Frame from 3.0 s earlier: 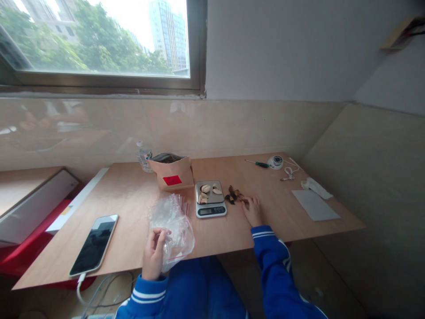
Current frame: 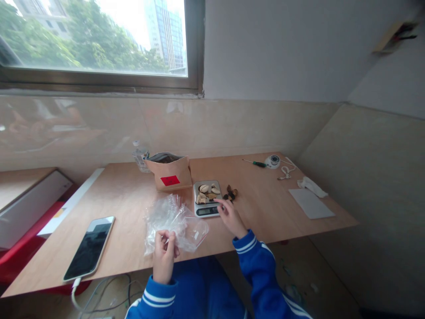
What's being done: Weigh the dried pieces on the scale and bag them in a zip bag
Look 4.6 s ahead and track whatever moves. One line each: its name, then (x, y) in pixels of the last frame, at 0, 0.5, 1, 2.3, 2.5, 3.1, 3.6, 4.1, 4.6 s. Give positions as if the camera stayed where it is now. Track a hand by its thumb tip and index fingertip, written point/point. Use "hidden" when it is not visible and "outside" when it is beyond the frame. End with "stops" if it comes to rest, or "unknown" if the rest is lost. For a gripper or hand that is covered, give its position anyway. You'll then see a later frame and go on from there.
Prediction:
tan curled dried piece: (212, 197) (235, 212) hidden (238, 217) (238, 217) (238, 217) (238, 217) (238, 217) (237, 222)
dark oblong dried piece: (227, 197) (227, 197) (228, 198) (214, 233) (214, 233) (210, 198) stops
right hand: (218, 207)/(213, 200) (239, 207)/(235, 208) (229, 201)/(228, 198) (209, 236)/(208, 229) (210, 233)/(209, 229) (226, 215)/(223, 210) (232, 233)/(226, 228) (232, 233)/(226, 228) (235, 228)/(234, 217)

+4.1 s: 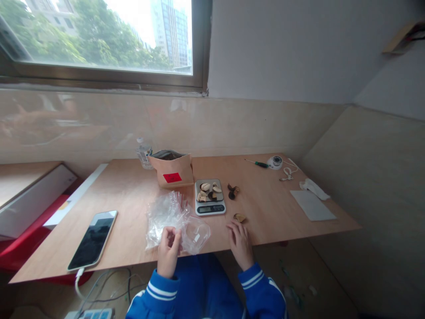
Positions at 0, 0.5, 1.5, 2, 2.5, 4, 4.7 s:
clear zip bag: (195, 236) (195, 235) (186, 236) (193, 236) (190, 237) (195, 234) (190, 244)
tan curled dried piece: (240, 217) (237, 220) (212, 195) (217, 195) stops
dark small dried piece: (232, 195) (232, 195) (232, 195) (232, 195) (234, 188) (215, 189) (215, 189)
left hand: (181, 231)/(176, 236) (181, 229)/(176, 235) (172, 231)/(167, 237) (179, 231)/(175, 237) (176, 231)/(171, 237) (180, 230)/(178, 238) (176, 233)/(178, 227)
right hand: (232, 231)/(226, 226) (235, 226)/(234, 215) (211, 196)/(208, 188) (239, 195)/(237, 191) (232, 188)/(233, 188) (230, 217)/(226, 216) (193, 233)/(189, 230)

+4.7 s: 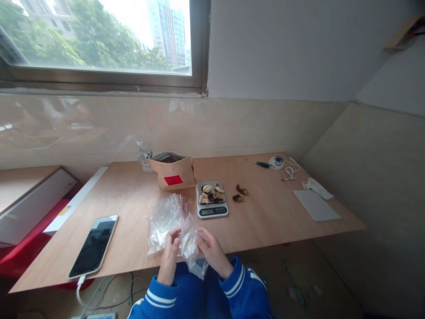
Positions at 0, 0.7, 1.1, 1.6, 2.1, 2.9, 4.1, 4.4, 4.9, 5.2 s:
clear zip bag: (193, 248) (197, 249) (182, 238) (186, 233) (186, 237) (191, 235) (208, 237) (207, 238) (207, 217) (207, 222)
dark curved dried piece: (238, 198) (238, 198) (238, 198) (237, 198) (219, 186) stops
pale wedge-shaped dried piece: (220, 188) (220, 188) (219, 187) (228, 185) stops
left hand: (178, 237)/(180, 230) (183, 239)/(185, 249) (169, 238)/(173, 238) (175, 234)/(177, 231) (174, 236)/(177, 235) (178, 234)/(181, 235) (203, 247)/(207, 243) (200, 243)/(202, 243) (202, 226)/(204, 220) (199, 235)/(204, 226)
right hand: (196, 237)/(191, 234) (217, 223)/(215, 223) (224, 186)/(217, 189) (239, 200)/(235, 196) (226, 188)/(222, 186) (202, 230)/(197, 232) (217, 223)/(213, 222) (229, 187)/(223, 187) (233, 196)/(228, 190) (239, 207)/(235, 203)

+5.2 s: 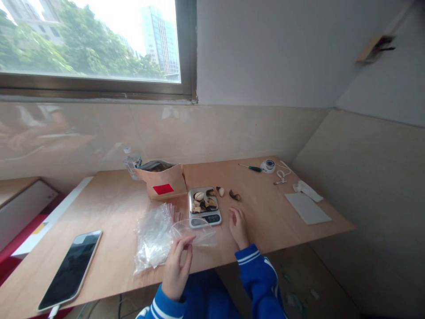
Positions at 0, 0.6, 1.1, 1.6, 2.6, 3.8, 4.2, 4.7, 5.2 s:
clear zip bag: (198, 234) (178, 238) (180, 238) (169, 243) (181, 245) (176, 241) (187, 243) (201, 242) (183, 221)
brown curled dried piece: (235, 196) (235, 196) (235, 196) (223, 199) (196, 208) stops
pale jagged dried piece: (196, 207) (194, 209) (239, 215) (240, 214) stops
left hand: (190, 249)/(195, 238) (167, 257)/(174, 246) (170, 255)/(178, 244) (157, 260)/(166, 250) (167, 263)/(176, 252) (164, 256)/(169, 247) (175, 257)/(180, 246) (192, 258)/(201, 250) (176, 233)/(179, 223)
right hand: (233, 215)/(228, 210) (194, 215)/(189, 209) (239, 216)/(237, 210) unknown

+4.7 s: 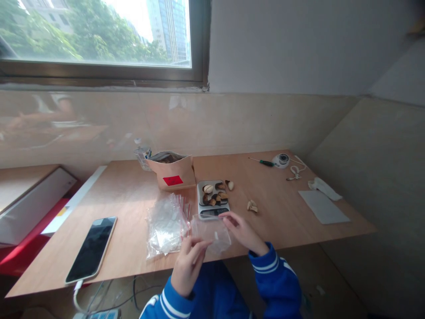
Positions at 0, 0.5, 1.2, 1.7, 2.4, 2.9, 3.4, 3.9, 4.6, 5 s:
clear zip bag: (211, 235) (193, 213) (187, 221) (209, 233) (200, 232) (202, 229) (196, 230) (197, 231) (195, 229) (201, 239)
brown curled dried piece: (207, 198) (207, 198) (207, 198) (207, 198) (207, 202) (203, 217) hidden hidden hidden hidden
pale round dried piece: (209, 189) (209, 189) (209, 189) (209, 189) (209, 189) (209, 189) (209, 189) (203, 186) (242, 185) (186, 246)
left hand: (202, 250)/(211, 242) (186, 224)/(189, 215) (179, 228)/(181, 220) (206, 230)/(212, 224) (197, 236)/(201, 229) (198, 232)/(202, 226) (193, 236)/(197, 228) (193, 235)/(196, 228) (190, 233)/(193, 226) (193, 235)/(198, 228)
right hand: (225, 219)/(220, 217) (217, 204)/(214, 194) (228, 197)/(225, 192) (210, 217)/(199, 204) (206, 205)/(201, 201) (206, 203)/(200, 194) (220, 189)/(218, 186) (209, 188)/(204, 183) (244, 187)/(243, 182) (232, 200)/(225, 196)

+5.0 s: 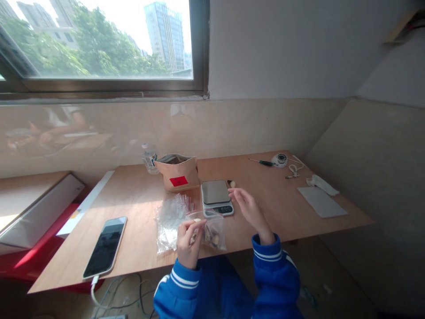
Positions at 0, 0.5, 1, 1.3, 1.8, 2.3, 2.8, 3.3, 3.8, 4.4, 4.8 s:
clear zip bag: (208, 231) (207, 214) (210, 222) (215, 225) (222, 219) (224, 220) (224, 222) (223, 224) (226, 223) (224, 228) (226, 228)
pale round dried piece: (195, 234) (200, 219) (206, 227) (212, 230) (219, 222) (221, 224) (221, 227) (218, 230) (221, 229) (222, 234) (224, 236)
left hand: (201, 227)/(204, 221) (200, 220)/(188, 206) (198, 213)/(199, 208) (192, 212)/(195, 211) (204, 209)/(205, 209) (202, 211)/(202, 209) (203, 212)/(203, 212) (205, 214)/(205, 212) (207, 213)/(207, 214) (212, 219)/(212, 217) (214, 219)/(213, 219)
right hand: (234, 194)/(228, 192) (224, 204)/(216, 204) (219, 212)/(210, 211) (239, 206)/(230, 210) (247, 205)/(243, 207) (250, 209)/(243, 210) (250, 208)/(244, 211) (242, 212)/(238, 210) (244, 211)/(241, 209) (238, 215)/(236, 213) (240, 215)/(236, 212)

